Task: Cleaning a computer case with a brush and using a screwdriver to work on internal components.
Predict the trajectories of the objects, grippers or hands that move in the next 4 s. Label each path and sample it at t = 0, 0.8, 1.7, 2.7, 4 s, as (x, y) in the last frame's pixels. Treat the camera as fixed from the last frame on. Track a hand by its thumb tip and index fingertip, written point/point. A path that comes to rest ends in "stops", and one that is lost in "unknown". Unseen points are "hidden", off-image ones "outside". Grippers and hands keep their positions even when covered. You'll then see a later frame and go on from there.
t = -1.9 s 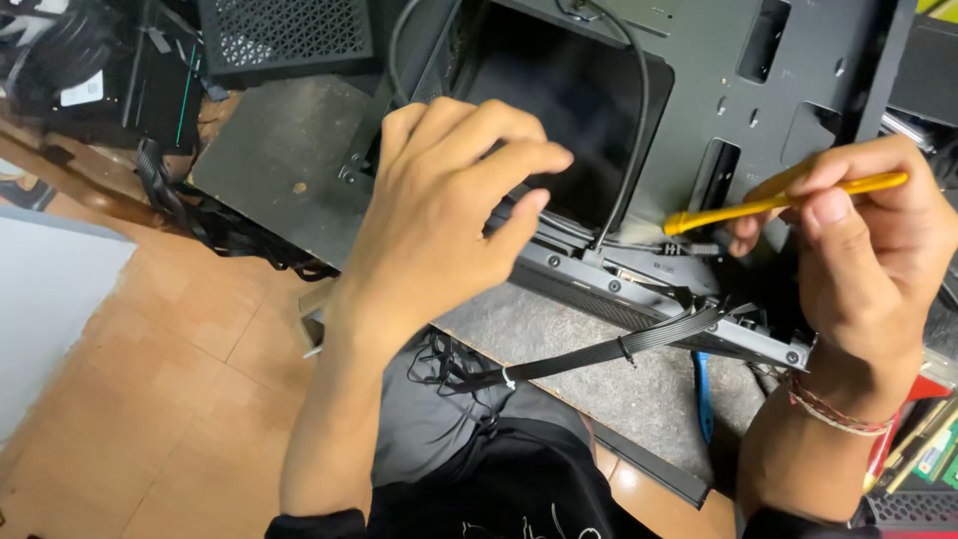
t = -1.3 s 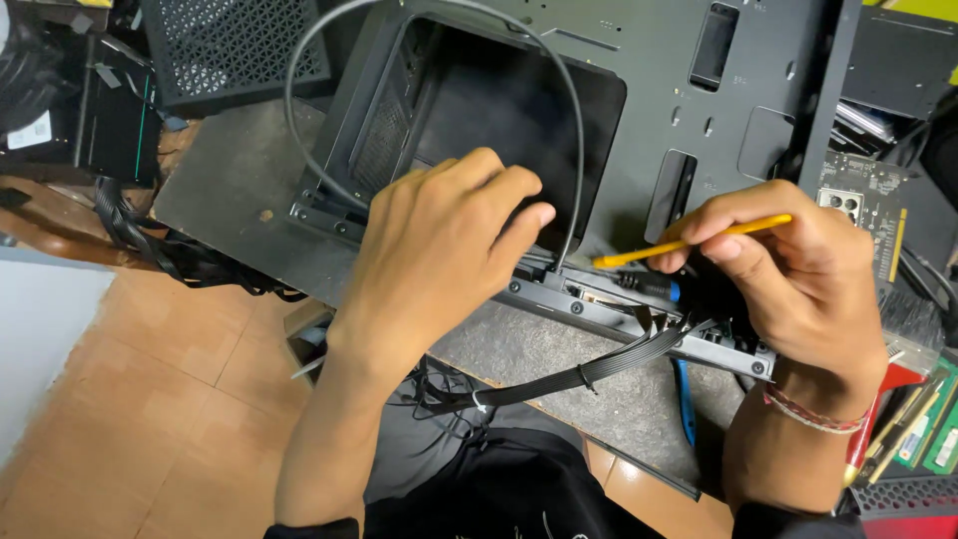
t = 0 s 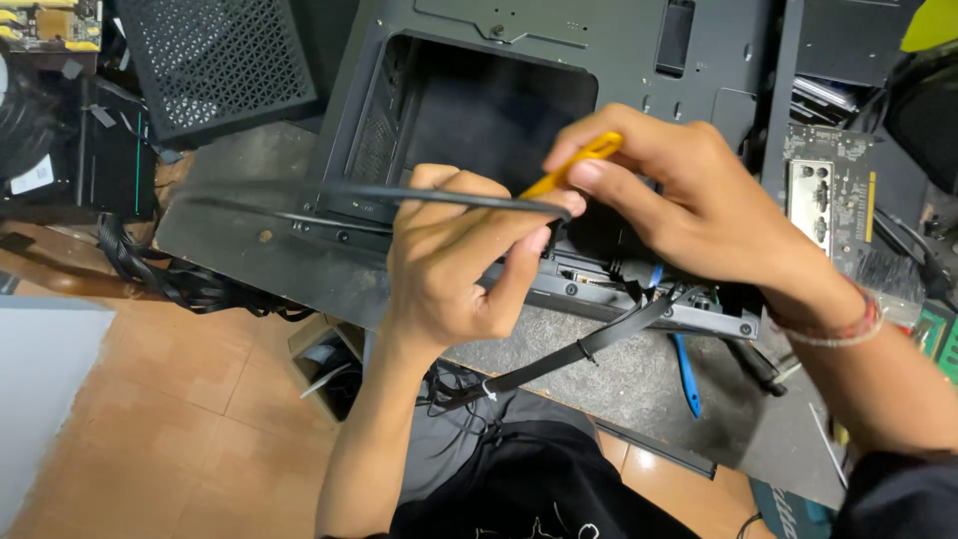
yellow-handled brush: (560, 174) (592, 179) (573, 229) (485, 221) (669, 257)
round black cable with blue plug: (359, 190) (389, 21) (307, 27) stops
left hand: (536, 223)/(576, 207) (485, 235)/(501, 271) (468, 191)/(507, 183) (279, 183)/(342, 154) (585, 152)/(617, 180)
right hand: (575, 171)/(551, 168) (613, 141)/(611, 150) (606, 216)/(579, 206) (493, 189)/(488, 203) (694, 235)/(674, 241)

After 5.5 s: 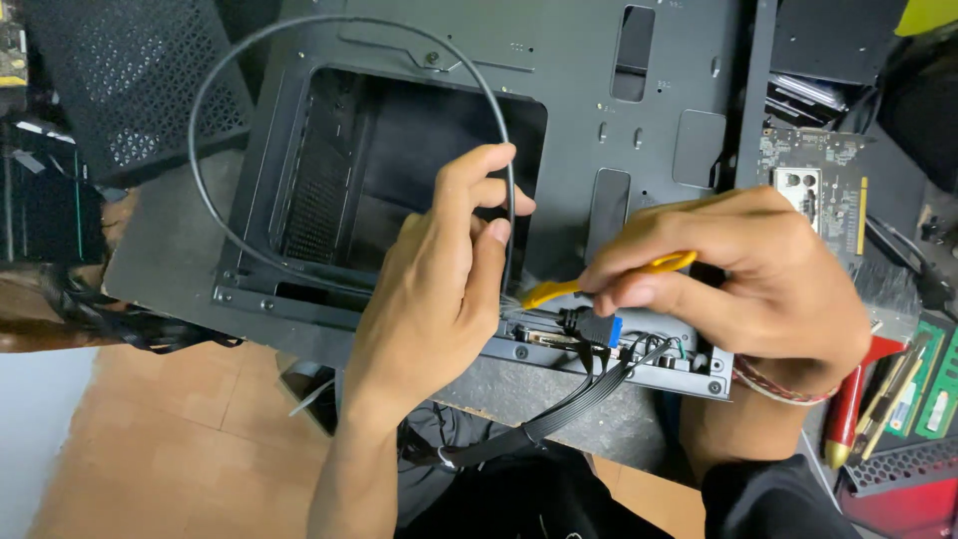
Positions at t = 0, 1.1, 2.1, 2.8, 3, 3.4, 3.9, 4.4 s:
yellow-handled brush: (596, 281) (699, 211) (664, 255) (780, 216) (779, 186) (699, 230) (627, 239) (649, 242)
round black cable with blue plug: (322, 19) (345, 18) (325, 39) (343, 38) stops
left hand: (489, 231)/(505, 161) (513, 236)/(532, 169) (566, 286)/(521, 160) (703, 362)/(698, 208) (734, 305)/(710, 194) (673, 281)/(683, 187) (622, 258)/(674, 167) (646, 276)/(668, 172)
right hand: (615, 294)/(590, 282) (745, 192)/(711, 206) (688, 248)/(670, 258) (851, 154)/(784, 192) (807, 126)/(775, 181) (716, 257)/(711, 191) (761, 185)/(753, 208) (759, 221)/(754, 244)

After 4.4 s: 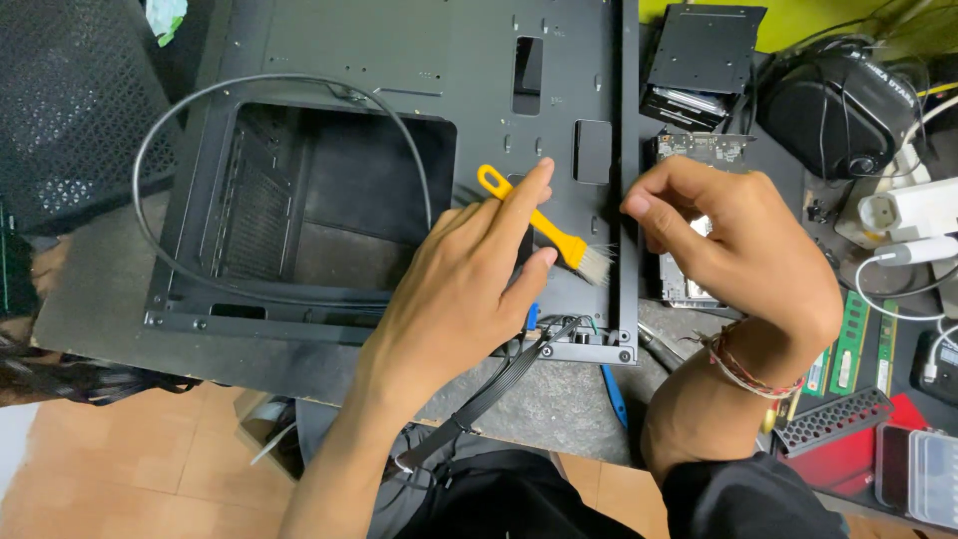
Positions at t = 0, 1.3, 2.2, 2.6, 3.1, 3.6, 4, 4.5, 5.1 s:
yellow-handled brush: (542, 225) (531, 215) (560, 236) (544, 247) (560, 281) (554, 213) (559, 243) (549, 276) (557, 205)
left hand: (545, 255)/(547, 164) (528, 231)/(551, 219) (534, 252)/(599, 237) (545, 254)/(586, 260) (553, 294)/(599, 307) (557, 213)/(565, 205) (551, 245)/(596, 257) (563, 295)/(597, 282) (541, 202)/(558, 201)
right hand: (637, 202)/(638, 222) (654, 204)/(639, 216) (667, 197)/(638, 203) (665, 198)/(637, 203) (658, 200)/(636, 203) (653, 202)/(632, 205) stops

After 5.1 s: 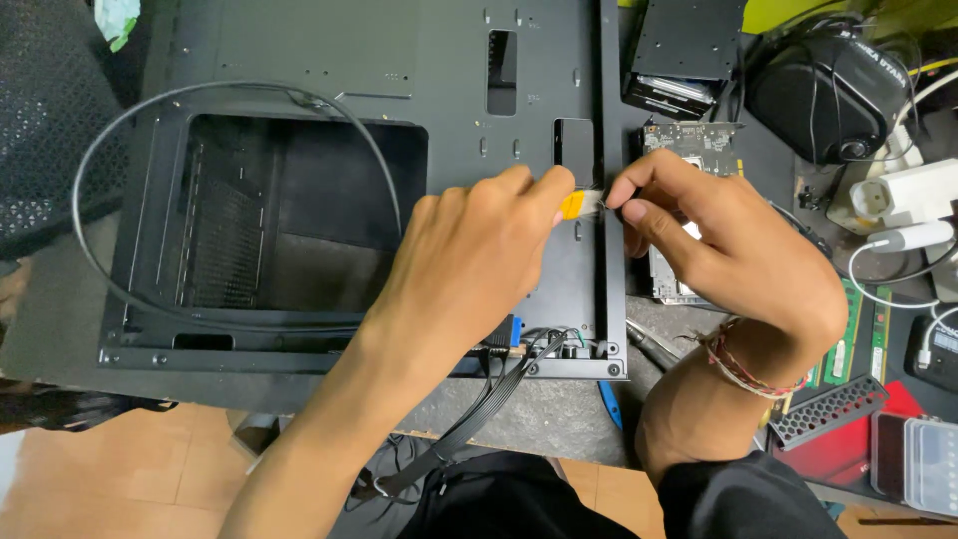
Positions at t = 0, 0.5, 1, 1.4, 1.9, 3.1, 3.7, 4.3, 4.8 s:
yellow-handled brush: (536, 213) (537, 275) (532, 271) (507, 207) (477, 204) (571, 256) (586, 238) (567, 252) (553, 268)
round black cable with blue plug: (213, 84) (213, 84) (213, 84) (213, 84) (213, 84) (213, 84) (219, 93) (231, 95) (231, 97)
left hand: (520, 210)/(537, 209) (556, 272)/(524, 295) (568, 275)/(536, 285) (526, 205)/(511, 216) (487, 207)/(473, 193) (444, 258)/(458, 206) (470, 345)/(495, 270) (466, 305)/(462, 306) (466, 304)/(479, 265)
right hand: (635, 208)/(616, 209) (636, 206)/(621, 207) (633, 205)/(623, 211) (632, 208)/(621, 211) (623, 182)/(627, 181) (565, 262)/(540, 263) (584, 233)/(566, 235) (568, 254)/(545, 255) (544, 274)/(536, 284)

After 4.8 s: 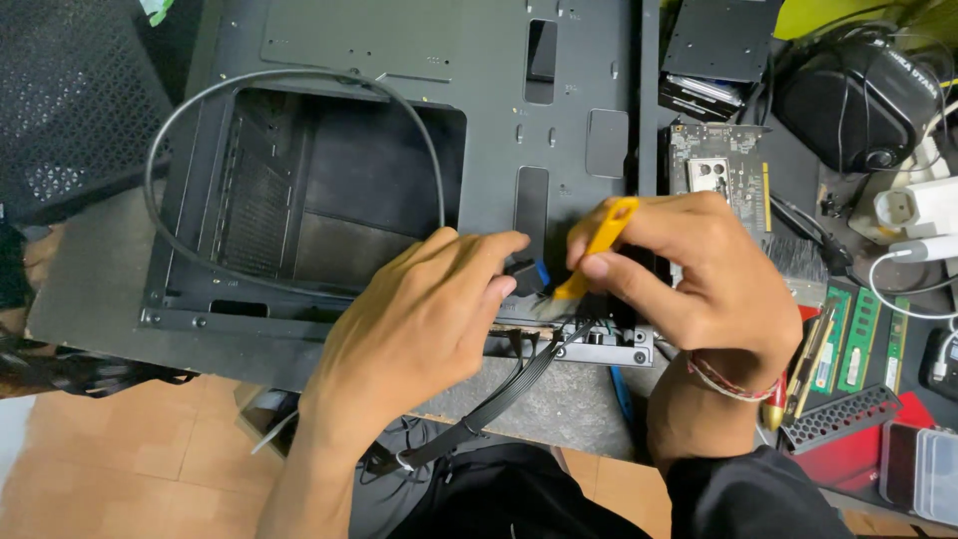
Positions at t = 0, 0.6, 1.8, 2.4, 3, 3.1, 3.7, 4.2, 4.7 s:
yellow-handled brush: (596, 252) (581, 273) (591, 271) (571, 259) (582, 142) (583, 155) (596, 243) (575, 292) (590, 254)
round black cable with blue plug: (278, 73) (281, 71) (286, 74) (298, 73) stops
left hand: (504, 285)/(519, 247) (507, 287)/(511, 280) (525, 307)/(540, 274) (556, 261)/(528, 275) (561, 150)/(527, 172) (569, 170)/(533, 180) (572, 253)/(569, 265) (558, 281)/(514, 322) (581, 255)/(612, 260)
right hand: (589, 255)/(576, 267) (574, 280)/(560, 285) (589, 297)/(567, 266) (710, 165)/(713, 168) (712, 154)/(675, 141) (704, 157)/(673, 141) (699, 156)/(674, 139) (664, 301)/(666, 293) (660, 305)/(661, 298)

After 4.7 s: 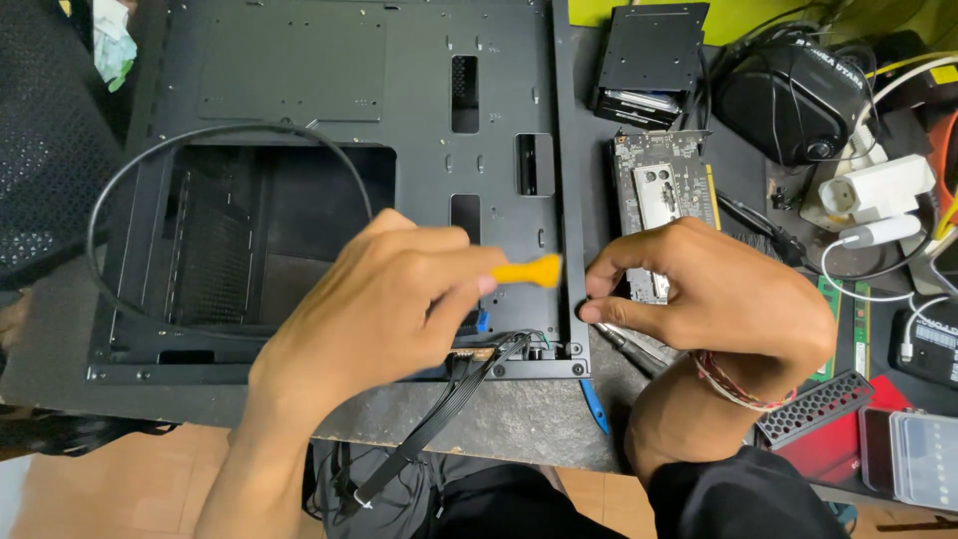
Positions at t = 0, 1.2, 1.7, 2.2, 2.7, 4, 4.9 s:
yellow-handled brush: (497, 275) (489, 226) (451, 254) (474, 227) (548, 173) (433, 298) (171, 380)
round black cable with blue plug: (225, 127) (212, 130) (207, 132) (189, 130) (175, 133) (40, 169) outside
left hand: (485, 278)/(522, 278) (349, 243)/(329, 194) (353, 258)/(349, 222) (356, 253)/(349, 216) (411, 296)/(412, 251) (295, 312)/(308, 314) outside
right hand: (584, 317)/(591, 308) (479, 234)/(482, 227) (429, 262)/(424, 256) (461, 237)/(443, 225) (540, 177)/(526, 160) (422, 311)/(397, 303) (120, 435)/(201, 409)

